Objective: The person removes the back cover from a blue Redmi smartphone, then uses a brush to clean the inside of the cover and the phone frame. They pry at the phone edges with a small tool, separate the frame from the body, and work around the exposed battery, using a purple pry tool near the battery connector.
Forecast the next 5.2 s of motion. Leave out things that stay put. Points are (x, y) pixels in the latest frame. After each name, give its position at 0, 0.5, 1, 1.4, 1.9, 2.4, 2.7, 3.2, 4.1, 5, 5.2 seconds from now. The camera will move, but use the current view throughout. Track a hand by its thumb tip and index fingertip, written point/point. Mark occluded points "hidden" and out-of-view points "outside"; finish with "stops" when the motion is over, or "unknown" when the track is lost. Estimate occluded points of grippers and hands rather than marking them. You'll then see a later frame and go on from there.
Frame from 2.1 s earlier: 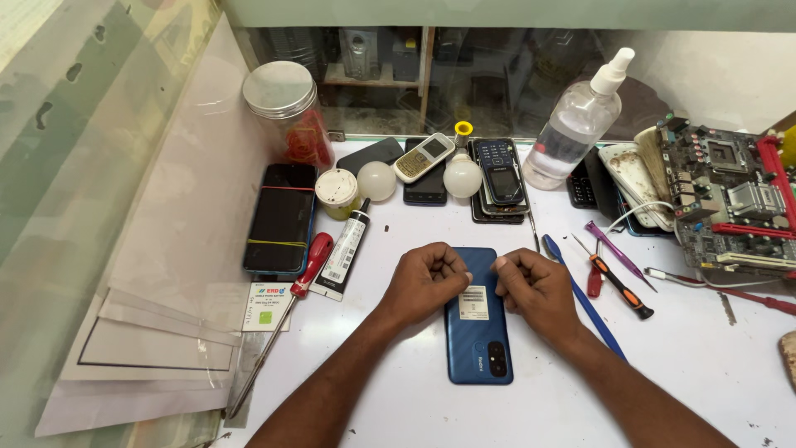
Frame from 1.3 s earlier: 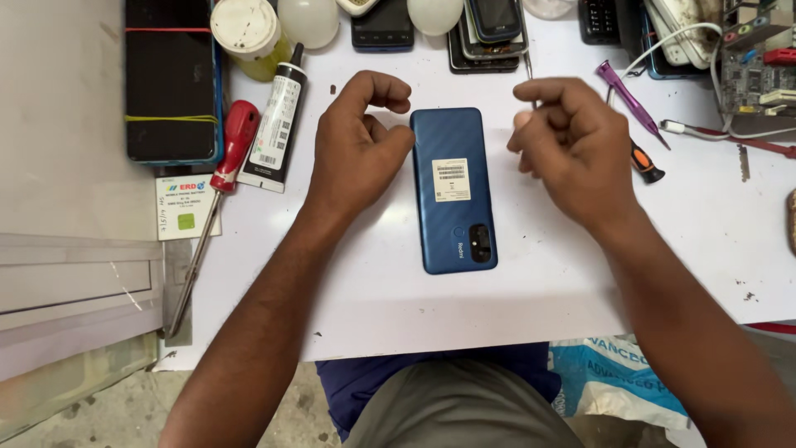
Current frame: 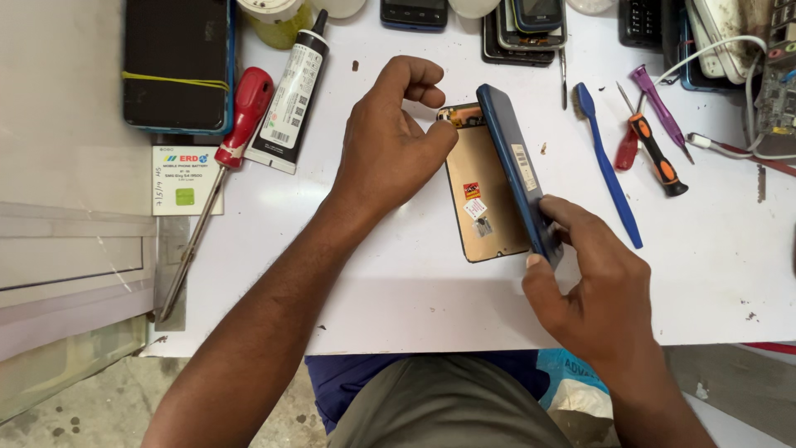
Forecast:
blue Redmi phone body: (519, 174) (555, 164) (564, 133) (493, 108) (461, 86) (458, 81) (454, 76) (434, 61) (465, 90) (496, 102) (503, 107)
phone display panel with copper-coloured back: (481, 187) (481, 187) (481, 187) (481, 187) (486, 226) (538, 200) (536, 192) (522, 182) (610, 182) (595, 120) (595, 120)
left hand: (441, 132)/(433, 77) (446, 138)/(446, 83) (463, 125)/(455, 93) (458, 93)/(465, 102) (421, 58)/(440, 76) (413, 54)/(433, 72) (406, 53)/(427, 69) (377, 45)/(400, 50) (434, 87)/(446, 82) (464, 116)/(465, 98) (472, 130)/(473, 109)
right hand: (534, 253)/(552, 200) (571, 229)/(583, 209) (614, 198)/(590, 191) (574, 188)/(548, 173) (459, 240)/(508, 180) (520, 235)/(564, 170) (525, 238)/(570, 172) (535, 218)/(567, 186) (647, 202)/(654, 187) (583, 185)/(571, 161) (591, 165)/(565, 151)

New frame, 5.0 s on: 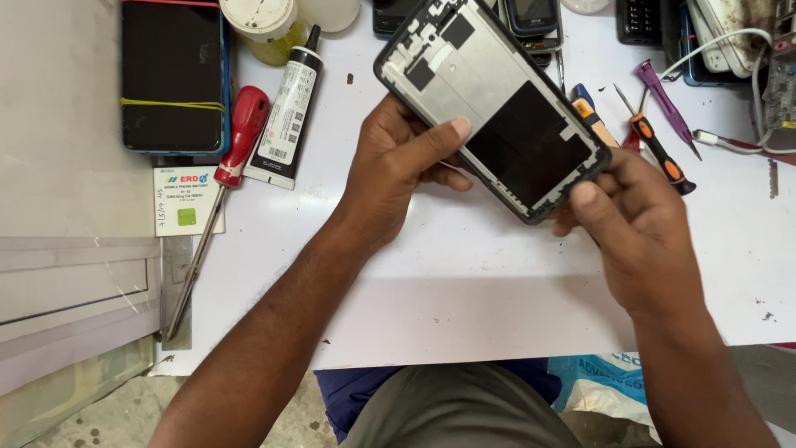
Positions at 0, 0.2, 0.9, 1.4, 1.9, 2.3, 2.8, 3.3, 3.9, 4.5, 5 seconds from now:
blue Redmi phone body: (491, 107) (499, 112) (506, 173) (502, 127) (455, 114) (455, 114) (453, 117) (453, 121) (453, 121) (454, 123) (466, 121)
phone display panel with copper-coloured back: (597, 127) (597, 127) (597, 127) (597, 127) (598, 169) (612, 181) (757, 186) (598, 240) (640, 220) (650, 194) (663, 206)
blue toothbrush: (581, 96) (581, 96) (581, 96) (581, 96) (581, 96) (581, 96) (581, 96) (581, 96) (581, 96) (658, 155) (659, 139)
small red screwdriver: (632, 138) (632, 138) (632, 138) (632, 138) (632, 138) (632, 138) (632, 138) (632, 138) (632, 138) (652, 137) (668, 110)
orange and black screwdriver: (659, 152) (659, 152) (659, 152) (659, 152) (659, 152) (659, 152) (659, 152) (659, 152) (659, 152) (685, 140) (707, 122)
left hand: (457, 123)/(460, 104) (467, 137)/(469, 114) (494, 226)/(519, 103) (526, 179)/(493, 92) (395, 66)/(495, 85) (402, 70)/(493, 87) (402, 75)/(495, 86) (405, 80)/(493, 86) (405, 80)/(492, 89) (402, 81)/(496, 85) (415, 77)/(501, 94)
right hand: (586, 188)/(574, 163) (593, 167)/(567, 153) (601, 147)/(565, 156) (631, 158)/(636, 128) (583, 222)/(639, 152) (626, 193)/(650, 162) (794, 197)/(791, 188) (639, 232)/(627, 220) (656, 236)/(681, 205) (629, 238)/(656, 203) (580, 216)/(594, 188)

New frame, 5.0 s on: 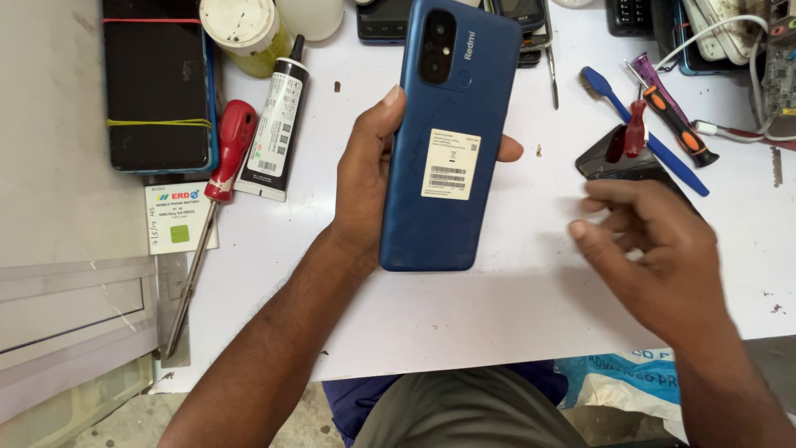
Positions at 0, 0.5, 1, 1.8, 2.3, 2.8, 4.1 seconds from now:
blue Redmi phone body: (449, 137) (476, 136) (502, 129) (469, 173) (480, 165) (476, 165) (452, 168)
blue toothbrush: (649, 139) (649, 139) (649, 139) (613, 88) (680, 96) (545, 105) (500, 176)
left hand: (393, 95)/(484, 106) (438, 112)/(472, 123) (456, 127)/(477, 115) (449, 158)/(456, 131) (454, 152)/(467, 138) (454, 138)/(467, 134) (436, 115)/(490, 153)
right hand: (573, 225)/(587, 195) (530, 178)/(509, 182) (553, 176)/(530, 179) (632, 107)/(650, 82) (727, 37)/(707, 37) (574, 136)/(540, 91) (540, 193)/(505, 158)

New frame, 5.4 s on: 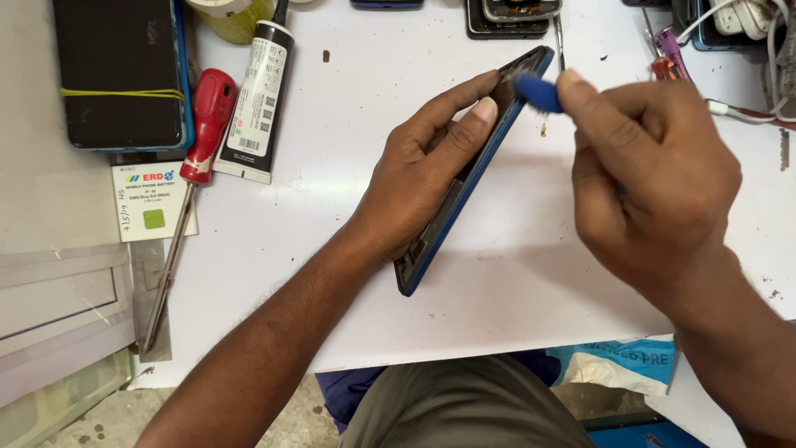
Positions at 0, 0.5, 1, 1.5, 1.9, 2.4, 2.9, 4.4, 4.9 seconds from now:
blue Redmi phone body: (475, 172) (481, 175) (480, 173) (468, 157) (468, 157) (444, 136) (429, 125) (461, 118) (463, 118)
blue toothbrush: (550, 97) (585, 190) (551, 114) (554, 235) (511, 147) (488, 213) (524, 198) (546, 190) (565, 206)
left hand: (483, 117)/(490, 87) (493, 128)/(487, 77) (490, 125)/(485, 79) (472, 111)/(467, 76) (469, 117)/(445, 74) (441, 98)/(456, 117) (407, 85)/(438, 97) (435, 98)/(454, 114) (435, 98)/(456, 113)
right hand: (598, 125)/(566, 83) (581, 202)/(532, 161) (605, 143)/(569, 100) (526, 241)/(485, 207) (562, 168)/(529, 131) (532, 230)/(502, 195) (541, 216)/(538, 179) (538, 197)/(555, 164) (539, 193)/(552, 174)

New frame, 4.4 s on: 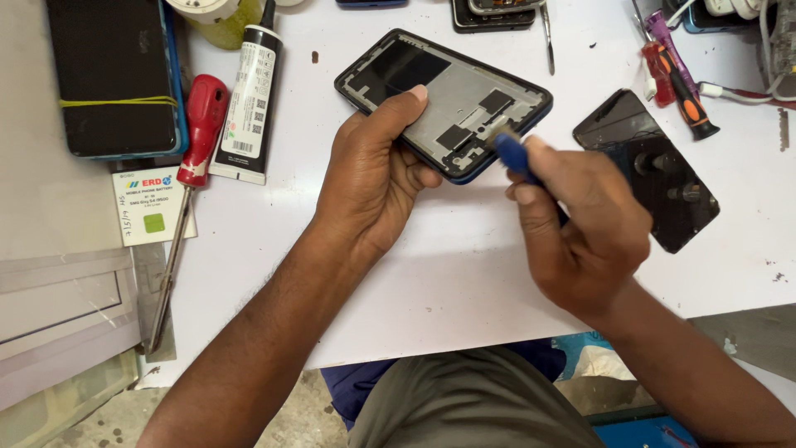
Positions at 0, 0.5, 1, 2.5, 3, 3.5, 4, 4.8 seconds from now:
blue Redmi phone body: (444, 106) (446, 105) (435, 104) (417, 148) (424, 152) (433, 159) (440, 165) (448, 170)
blue toothbrush: (529, 172) (548, 187) (534, 150) (427, 275) (446, 234) (455, 200) (501, 161) (551, 103)
left hand: (417, 87)/(438, 102) (417, 87)/(440, 101) (407, 92)/(428, 98) (409, 79)/(445, 129) (417, 86)/(447, 139) (419, 91)/(447, 152) (433, 98)/(461, 148) (450, 96)/(474, 136)
right hand: (522, 180)/(534, 146) (522, 175)/(533, 156) (530, 164)/(540, 149) (445, 274)/(447, 259) (459, 239)/(462, 228) (471, 205)/(474, 196) (489, 164)/(500, 161) (540, 103)/(551, 113)

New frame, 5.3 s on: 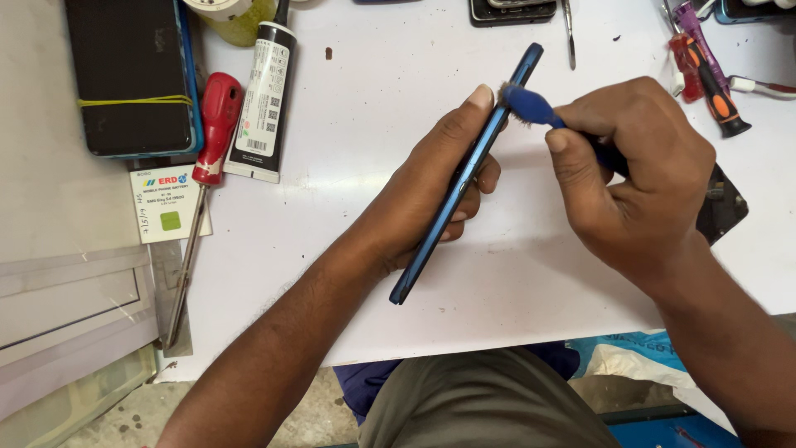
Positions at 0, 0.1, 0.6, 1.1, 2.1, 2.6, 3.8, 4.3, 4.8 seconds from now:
blue Redmi phone body: (466, 173) (468, 174) (469, 176) (463, 155) (466, 173) (456, 162) (418, 136) (386, 121) (391, 127)
blue toothbrush: (572, 128) (582, 119) (593, 93) (597, 91) (594, 99) (586, 106) (491, 198) (483, 229) (473, 246)
left hand: (472, 97)/(504, 136) (480, 89)/(510, 135) (502, 111)/(520, 147) (449, 66)/(536, 112) (454, 93)/(541, 137) (442, 72)/(525, 103) (354, 58)/(457, 53) (299, 58)/(404, 55) (313, 58)/(412, 62)
right hand: (556, 128)/(570, 134) (565, 119)/(577, 125) (582, 105)/(597, 109) (603, 105)/(609, 107) (593, 112)/(601, 117) (587, 110)/(595, 122) (500, 204)/(503, 193) (491, 234)/(492, 218) (481, 252)/(482, 235)

